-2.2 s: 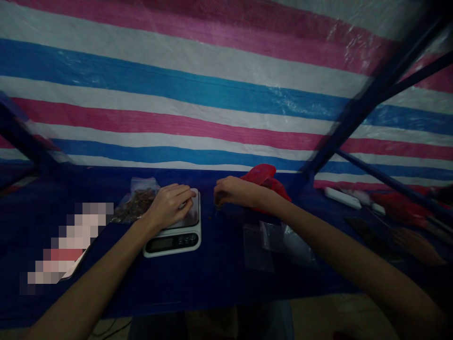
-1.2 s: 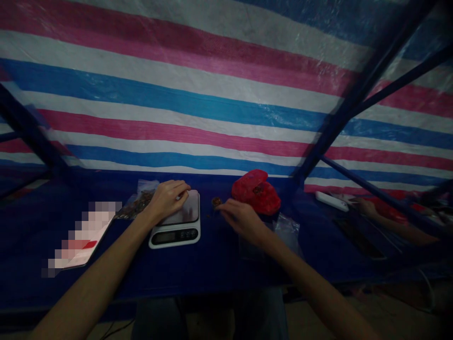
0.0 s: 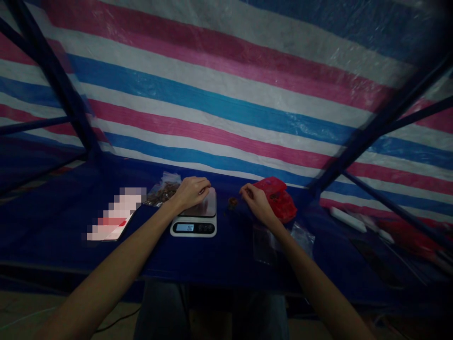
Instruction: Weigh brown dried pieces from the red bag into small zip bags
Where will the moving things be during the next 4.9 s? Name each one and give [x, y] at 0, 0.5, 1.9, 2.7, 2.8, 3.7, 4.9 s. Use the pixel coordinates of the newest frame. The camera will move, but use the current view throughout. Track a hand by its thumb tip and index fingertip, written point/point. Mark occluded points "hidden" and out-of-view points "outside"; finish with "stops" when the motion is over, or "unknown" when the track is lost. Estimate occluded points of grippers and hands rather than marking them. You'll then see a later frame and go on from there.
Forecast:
small metal cup: [232, 204] [234, 204] [202, 199] stops
left hand: [206, 187]/[210, 189] [208, 189]/[211, 191] [200, 181]/[203, 183] [196, 179]/[200, 177] [195, 179]/[200, 175] [198, 174]/[201, 170] [191, 174]/[194, 169]
right hand: [242, 192]/[240, 194] [231, 209]/[232, 189] [233, 201]/[233, 204] [242, 195]/[236, 190] [252, 195]/[247, 189] [258, 226]/[259, 228] [205, 194]/[205, 189]

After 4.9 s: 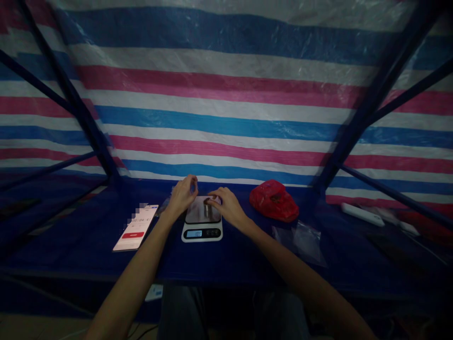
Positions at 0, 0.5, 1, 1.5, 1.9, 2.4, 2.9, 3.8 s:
small metal cup: [207, 208] [207, 208] [207, 208] [207, 208] [207, 208] [206, 208] [229, 190] [238, 183]
small clear zip bag: [193, 187] [189, 191] [188, 190] [191, 191] [192, 193] [191, 192] [215, 191] [212, 192]
left hand: [195, 185]/[197, 180] [192, 188]/[194, 183] [192, 189]/[194, 183] [193, 191]/[196, 185] [195, 193]/[198, 187] [194, 194]/[194, 185] [219, 193]/[221, 188] [222, 191]/[221, 186]
right hand: [208, 201]/[208, 197] [207, 199]/[203, 202] [235, 186]/[231, 187] [276, 194]/[271, 197] [212, 211]/[213, 195] [203, 211]/[207, 200] [225, 194]/[225, 185] [242, 191]/[237, 175]

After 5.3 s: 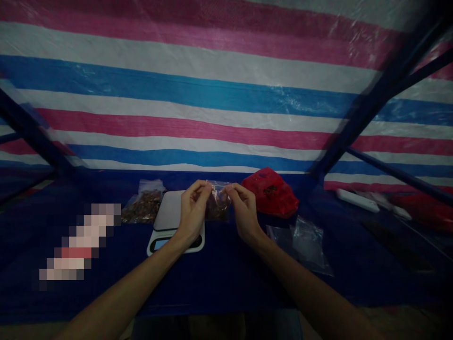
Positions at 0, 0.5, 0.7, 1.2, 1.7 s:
left hand: [212, 184]/[213, 191] [208, 184]/[211, 192] [212, 185]/[214, 194] [220, 191]/[220, 197] [207, 180]/[211, 191]

